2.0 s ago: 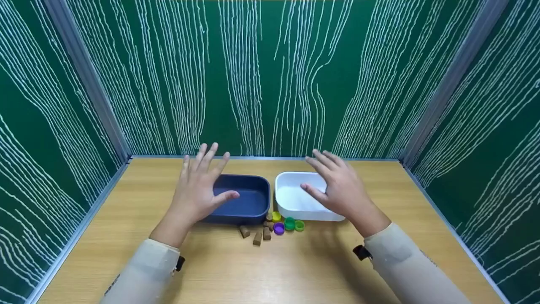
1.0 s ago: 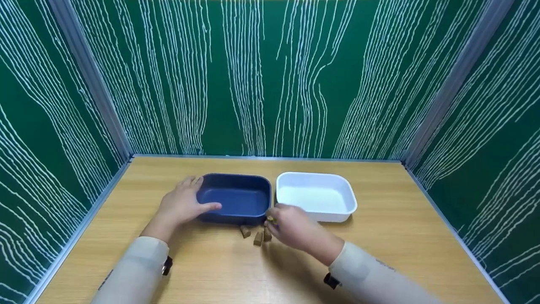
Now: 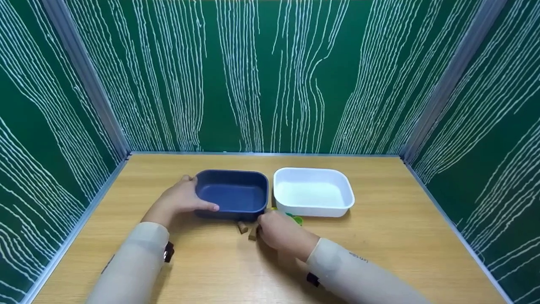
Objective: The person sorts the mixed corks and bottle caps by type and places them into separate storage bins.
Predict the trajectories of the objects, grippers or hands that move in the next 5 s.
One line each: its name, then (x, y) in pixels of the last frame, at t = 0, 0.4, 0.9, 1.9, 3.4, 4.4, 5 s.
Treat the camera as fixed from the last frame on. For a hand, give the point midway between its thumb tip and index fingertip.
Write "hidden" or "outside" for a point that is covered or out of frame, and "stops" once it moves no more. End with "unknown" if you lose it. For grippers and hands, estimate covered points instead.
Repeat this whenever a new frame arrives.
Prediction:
right hand: (272, 227) (272, 230) (273, 230) (271, 227) (313, 177) (339, 182) (340, 182)

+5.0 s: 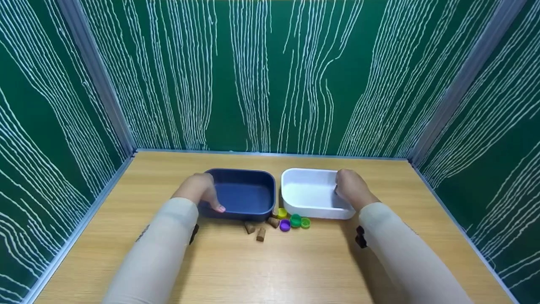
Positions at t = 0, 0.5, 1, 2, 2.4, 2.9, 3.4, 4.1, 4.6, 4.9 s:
brown cork: (261, 235) (261, 235) (261, 235) hidden hidden hidden hidden hidden (270, 221) (286, 205)
right hand: (347, 184) (342, 182) (311, 181) (274, 229) (268, 234) (270, 233) (271, 233) (270, 234) (283, 224) (296, 207)

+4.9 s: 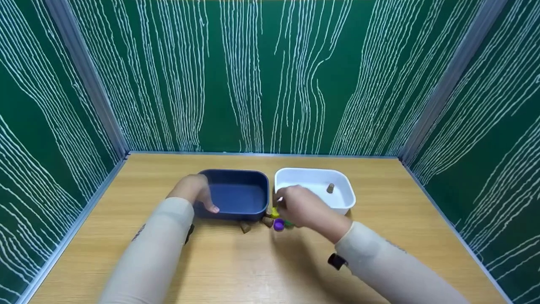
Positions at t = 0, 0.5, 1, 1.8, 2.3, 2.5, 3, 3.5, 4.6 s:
brown cork: (279, 203) hidden hidden hidden hidden hidden hidden (332, 194) (332, 194)
right hand: (289, 205) (317, 189) (335, 193) (340, 188) (339, 184) (339, 184) (330, 178) (293, 198) (280, 219)

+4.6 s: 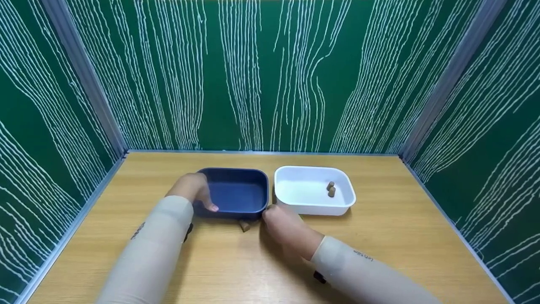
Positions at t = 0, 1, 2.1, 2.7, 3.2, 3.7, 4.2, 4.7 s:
brown cork: hidden hidden hidden hidden hidden hidden (289, 178) (311, 176)
right hand: (279, 217) (279, 226) (274, 230) (273, 225) (273, 225) (279, 224) (299, 182) (319, 174)

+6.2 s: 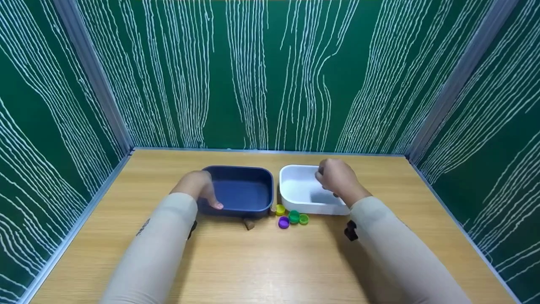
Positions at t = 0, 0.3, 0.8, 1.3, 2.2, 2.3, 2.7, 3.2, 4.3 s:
right hand: (327, 174) (310, 173) (279, 208) (261, 234) (257, 234) (258, 234) (257, 235) (263, 234) (267, 234)

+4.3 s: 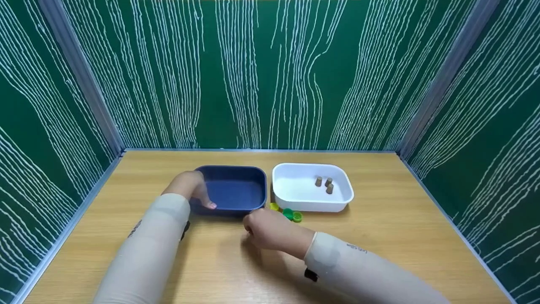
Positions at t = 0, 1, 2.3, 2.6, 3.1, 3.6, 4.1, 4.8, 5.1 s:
brown cork: hidden (298, 181) hidden hidden hidden hidden hidden (322, 190) (322, 190)
right hand: (260, 232) (299, 184) (333, 185) (331, 187) (330, 187) (319, 178) (292, 184) (279, 209) (278, 212)

